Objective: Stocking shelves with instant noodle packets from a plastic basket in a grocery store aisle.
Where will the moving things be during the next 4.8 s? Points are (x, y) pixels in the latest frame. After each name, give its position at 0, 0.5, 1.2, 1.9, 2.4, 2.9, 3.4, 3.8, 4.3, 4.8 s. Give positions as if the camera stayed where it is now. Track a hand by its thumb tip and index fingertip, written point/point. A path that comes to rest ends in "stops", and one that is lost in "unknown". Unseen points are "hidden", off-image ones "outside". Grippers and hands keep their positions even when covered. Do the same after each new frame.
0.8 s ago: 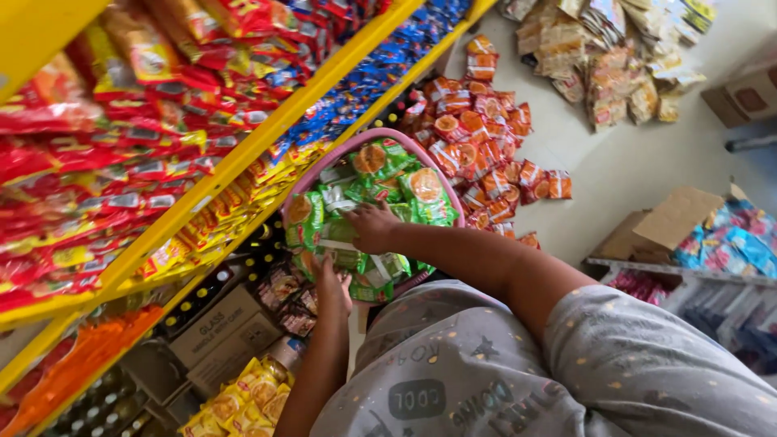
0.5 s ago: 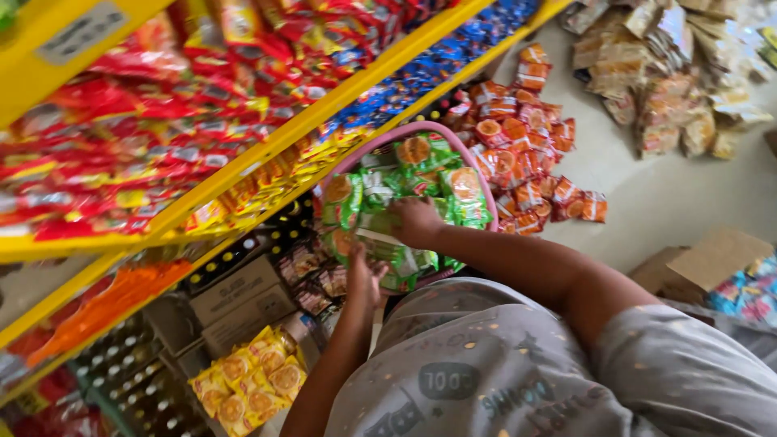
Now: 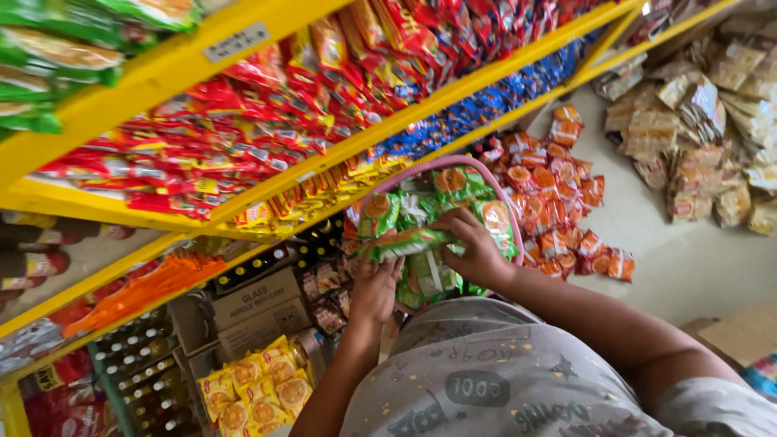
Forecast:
green instant noodle packet: (407, 244) (393, 227) outside outside outside stops
green instant noodle packet: (429, 274) (429, 274) (429, 274) (429, 274) (429, 274) (429, 274) (436, 253) (417, 243) (383, 219) (312, 153)
left hand: (389, 257)/(383, 236) (374, 245)/(370, 212) (248, 59)/(197, 12) outside (175, 157)/(120, 122) (339, 238)/(342, 231) (429, 271)/(420, 257) (413, 256)/(419, 249) (368, 243)/(384, 227) (352, 202)/(324, 157)
right hand: (444, 251)/(431, 225) (438, 244)/(433, 240) (277, 112)/outside (166, 26)/outside (232, 82)/outside (425, 190)/(417, 157) (453, 268)/(459, 255) (437, 271)/(423, 244) (410, 264)/(392, 225) (362, 214)/(355, 153)

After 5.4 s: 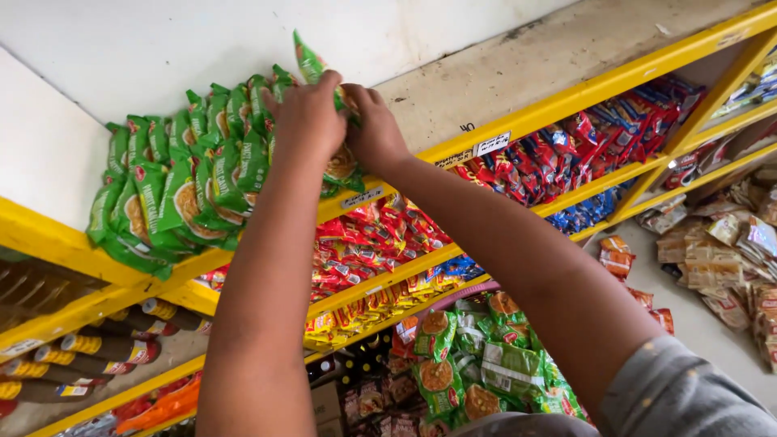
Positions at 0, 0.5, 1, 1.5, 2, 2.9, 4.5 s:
green instant noodle packet: (317, 73) (301, 87) hidden hidden hidden hidden hidden
green instant noodle packet: (512, 368) (512, 368) (512, 368) (488, 370) (491, 369) (468, 341) hidden
left hand: (340, 118)/(338, 77) (309, 116)/(296, 70) (371, 226)/(373, 186) (427, 400)/(425, 384) (433, 393)/(438, 387) (433, 353)/(429, 330) (335, 192)/(326, 191)
right hand: (345, 123)/(344, 84) (320, 134)/(325, 88) (397, 199)/(389, 185) (496, 376)/(504, 354) (498, 372)/(507, 359) (504, 375)/(491, 364) (353, 194)/(361, 187)

